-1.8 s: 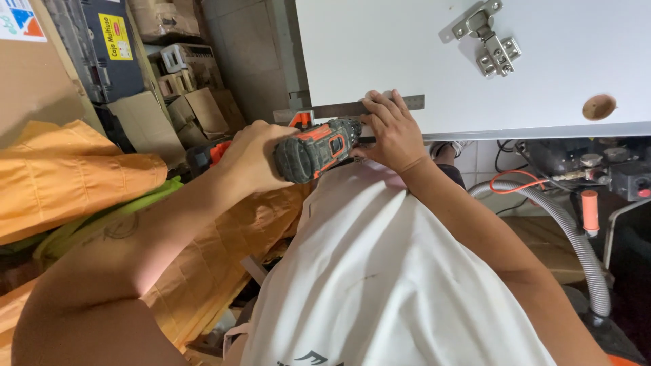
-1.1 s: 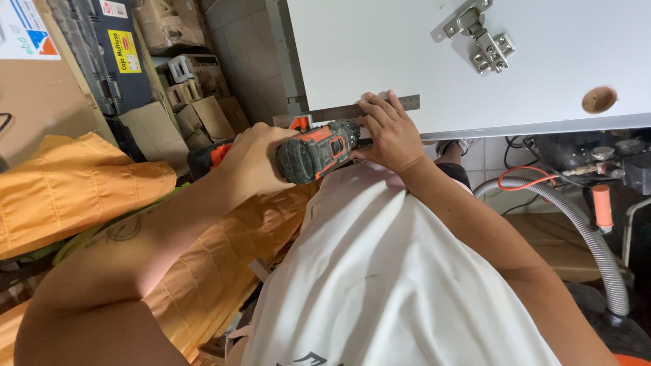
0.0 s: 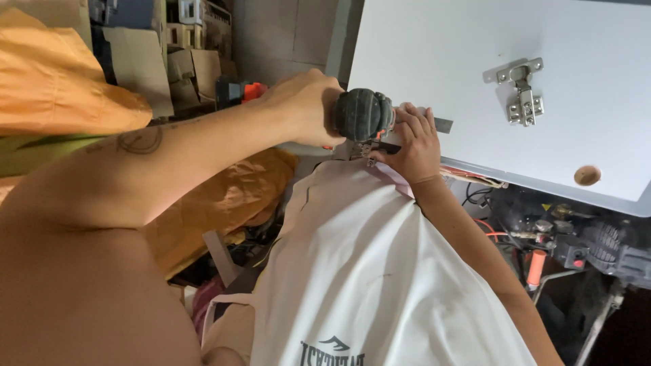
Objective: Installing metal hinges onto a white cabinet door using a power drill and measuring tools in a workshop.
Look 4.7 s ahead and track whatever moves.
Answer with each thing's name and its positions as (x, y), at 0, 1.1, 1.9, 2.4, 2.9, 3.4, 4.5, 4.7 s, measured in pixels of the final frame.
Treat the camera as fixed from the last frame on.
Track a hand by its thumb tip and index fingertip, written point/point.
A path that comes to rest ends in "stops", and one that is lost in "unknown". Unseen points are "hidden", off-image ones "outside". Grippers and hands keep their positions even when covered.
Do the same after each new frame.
orange and black cordless drill: (351, 114) (328, 110) (332, 111) (341, 71) (389, 30) (392, 35) stops
combination square with orange head: (392, 116) (392, 116) (392, 116) (392, 116) (392, 116) (392, 116) (354, 105) (354, 104)
left hand: (337, 132)/(321, 137) (319, 130)/(307, 133) (320, 133)/(311, 135) (348, 85)/(360, 73) (393, 11)/(394, 16) (406, 53)/(402, 21) (341, 103)/(338, 95) (340, 103)/(340, 94)

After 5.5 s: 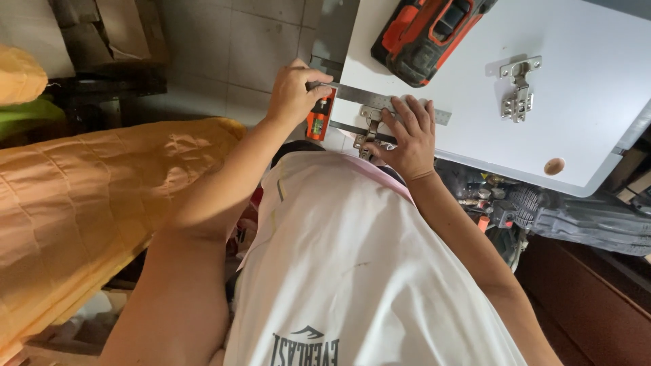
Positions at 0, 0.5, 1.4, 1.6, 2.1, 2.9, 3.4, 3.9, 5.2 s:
orange and black cordless drill: (430, 35) (430, 35) (430, 35) (430, 35) (433, 35) (367, 162) (378, 153) stops
combination square with orange head: (353, 95) (353, 95) (352, 94) (351, 94) (367, 98) stops
left hand: (330, 90)/(332, 77) (331, 88)/(331, 77) (330, 88)/(330, 77) (334, 88)/(329, 69) (437, 19)/(447, 3) (344, 156)/(342, 144) (358, 174)/(355, 157) (364, 176)/(364, 155) (356, 170)/(356, 150)
right hand: (362, 144)/(383, 113) (388, 120)/(386, 112) (382, 111)/(382, 97) (381, 110)/(381, 95) (382, 111)/(381, 97) (368, 111)/(375, 102) stops

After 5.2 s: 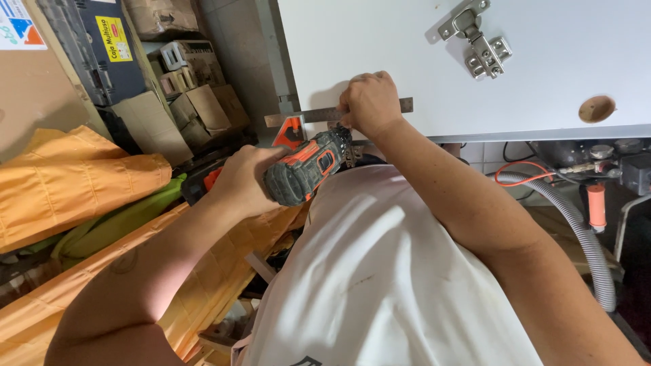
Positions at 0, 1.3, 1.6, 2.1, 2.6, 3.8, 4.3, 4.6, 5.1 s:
orange and black cordless drill: (297, 170) (305, 165) (303, 164) (305, 166) (304, 164) (264, 181) (308, 58) (348, 13) (363, 14)
left hand: (291, 190)/(293, 171) (304, 183)/(287, 180) (302, 184)/(287, 180) (302, 187)/(286, 182) (306, 190)/(290, 180) (269, 196)/(262, 185) (311, 69)/(306, 37) (336, 14)/outside (348, 19)/outside
right hand: (344, 122)/(345, 112) (347, 115)/(346, 112) (348, 116)/(346, 112) (347, 117)/(349, 111) (345, 117)/(349, 110) (347, 117)/(348, 111) (351, 110)/(351, 106) (348, 118)/(344, 108) (348, 119)/(344, 108)

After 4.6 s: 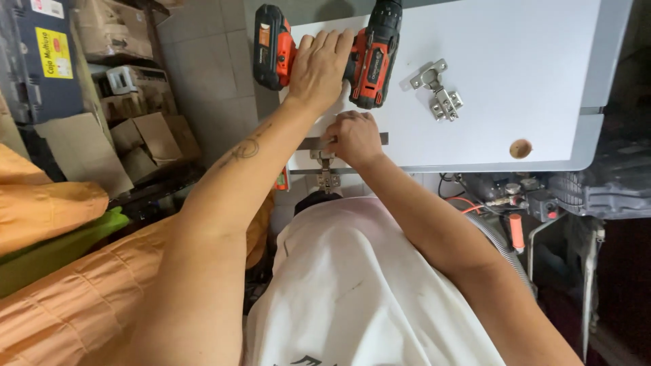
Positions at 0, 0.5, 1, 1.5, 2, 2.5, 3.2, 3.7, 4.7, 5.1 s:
orange and black cordless drill: (344, 59) (353, 62) (350, 71) stops
combination square with orange head: (310, 143) (310, 143) (310, 143) (304, 137) (260, 146) (302, 145) (621, 225) (587, 121) (557, 117) (529, 115)
metal cabinet hinge: (325, 171) (325, 171) (325, 171) (327, 165) (324, 159) (396, 133) (411, 137) stops
left hand: (332, 59)/(349, 35) (337, 65)/(356, 41) (289, 133)/(281, 115) (281, 146)/(273, 137) (232, 164)/(221, 152) (265, 161)/(261, 149) outside (515, 135)/(525, 122) (503, 122)/(494, 128) (481, 115)/(487, 110)
right hand: (329, 149)/(325, 140) (328, 150)/(325, 140) (327, 148)/(331, 139) (321, 178)/(325, 157) (327, 169)/(330, 161) (398, 133)/(405, 120) (569, 275)/outside (624, 151)/(606, 139) (581, 141)/(604, 123) (544, 149)/(546, 125)

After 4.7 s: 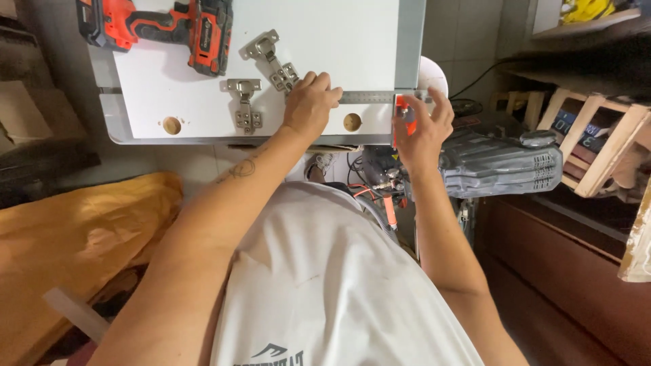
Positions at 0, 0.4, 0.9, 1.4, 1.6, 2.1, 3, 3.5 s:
combination square with orange head: (381, 98) (361, 96) (360, 96) (358, 97) (358, 97) (359, 102) (372, 105) (373, 105)
metal cabinet hinge: (273, 61) (273, 61) (284, 59) (352, 140) stops
left hand: (338, 99)/(330, 104) (312, 89)/(315, 84) (278, 60)/(283, 64) (356, 136)/(348, 143) (355, 138)/(351, 144) (345, 126)/(352, 114) (342, 128)/(349, 115) (343, 131)/(351, 115)
right hand: (395, 118)/(405, 101) (371, 125)/(370, 103) (393, 122)/(372, 108) (368, 155)/(371, 103) (374, 152)/(371, 100) (377, 143)/(371, 105) (399, 127)/(431, 93) (397, 128)/(420, 95)

